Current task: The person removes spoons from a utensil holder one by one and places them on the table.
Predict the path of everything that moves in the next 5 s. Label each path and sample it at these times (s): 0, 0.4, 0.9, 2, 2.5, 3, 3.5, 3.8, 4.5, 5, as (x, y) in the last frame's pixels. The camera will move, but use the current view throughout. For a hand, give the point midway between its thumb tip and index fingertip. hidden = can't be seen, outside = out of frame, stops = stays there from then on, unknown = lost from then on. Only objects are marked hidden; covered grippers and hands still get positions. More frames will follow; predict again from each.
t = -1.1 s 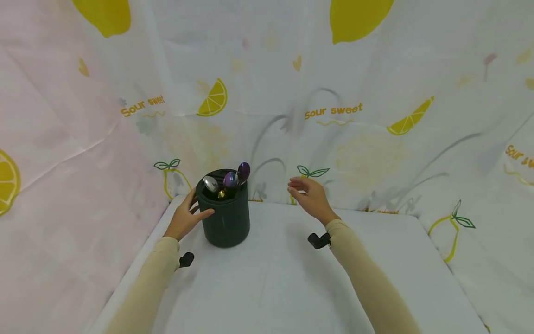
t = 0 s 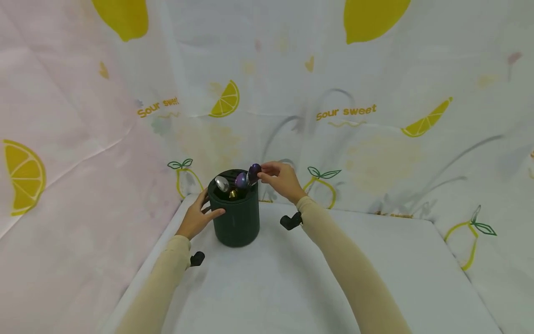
slim dark purple spoon: (255, 173) (253, 173) (253, 172) (269, 154) (283, 169) (292, 188) (294, 209) (296, 218) (294, 239) (295, 247)
right hand: (253, 171) (252, 172) (252, 171) (279, 135) (292, 144) (299, 163) (300, 185) (300, 194) (297, 213) (297, 223)

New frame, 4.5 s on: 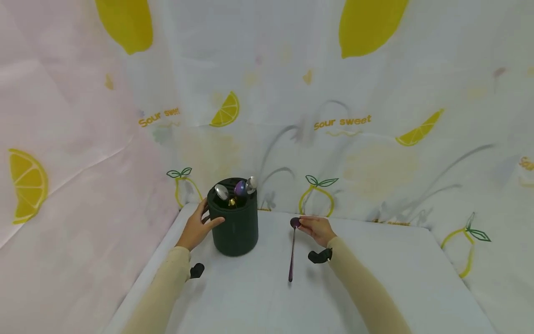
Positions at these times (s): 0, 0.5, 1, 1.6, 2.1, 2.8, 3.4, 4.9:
slim dark purple spoon: (293, 246) (294, 254) (293, 256) (293, 259) stops
right hand: (296, 220) (296, 230) (295, 233) (295, 235) (297, 236) (302, 232) (285, 212) (251, 186)

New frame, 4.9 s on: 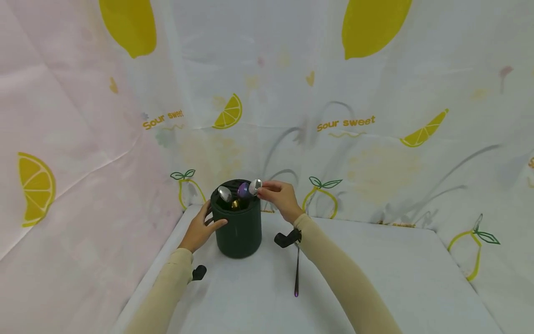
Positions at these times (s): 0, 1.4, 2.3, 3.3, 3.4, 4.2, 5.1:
slim silver spoon: (255, 187) (265, 172) (303, 198) (316, 240) (317, 242) (317, 256) (315, 261)
right hand: (254, 188) (277, 156) (311, 175) (319, 215) (320, 218) (318, 233) (315, 240)

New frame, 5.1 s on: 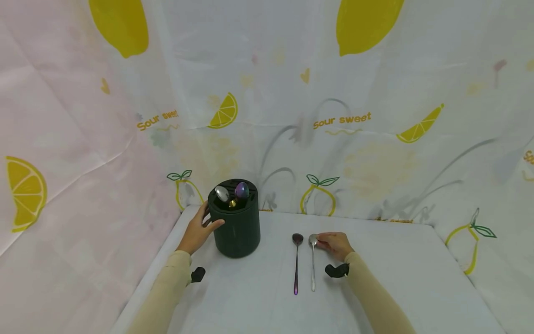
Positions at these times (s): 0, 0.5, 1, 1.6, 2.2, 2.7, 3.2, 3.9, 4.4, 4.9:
slim silver spoon: (313, 260) (312, 262) (312, 263) (314, 273) stops
right hand: (313, 238) (313, 239) (316, 238) (319, 225) (304, 200) (275, 191) (253, 188) (242, 190) stops

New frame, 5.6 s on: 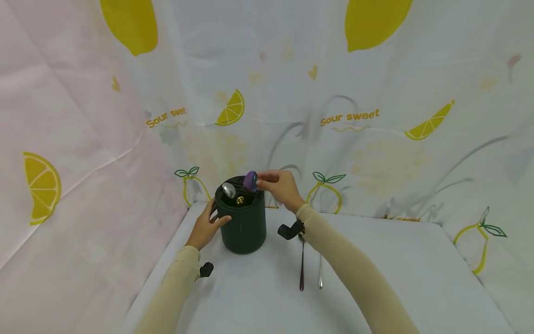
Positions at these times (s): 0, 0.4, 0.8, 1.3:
ornate iridescent purple spoon: (250, 183) (252, 179) (257, 172) (262, 171)
right hand: (252, 180) (254, 175) (260, 165) (273, 155)

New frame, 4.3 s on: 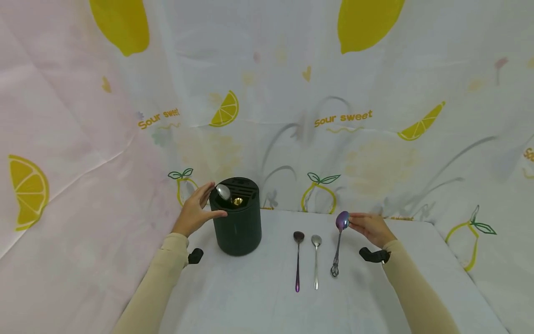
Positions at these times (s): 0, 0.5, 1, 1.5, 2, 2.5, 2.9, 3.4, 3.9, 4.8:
ornate iridescent purple spoon: (340, 240) (338, 254) (338, 262) (337, 265) (339, 267) (340, 268) (342, 279) stops
right hand: (345, 219) (343, 230) (340, 237) (340, 241) (341, 243) (342, 241) (340, 231) (313, 209) (273, 193) (230, 190)

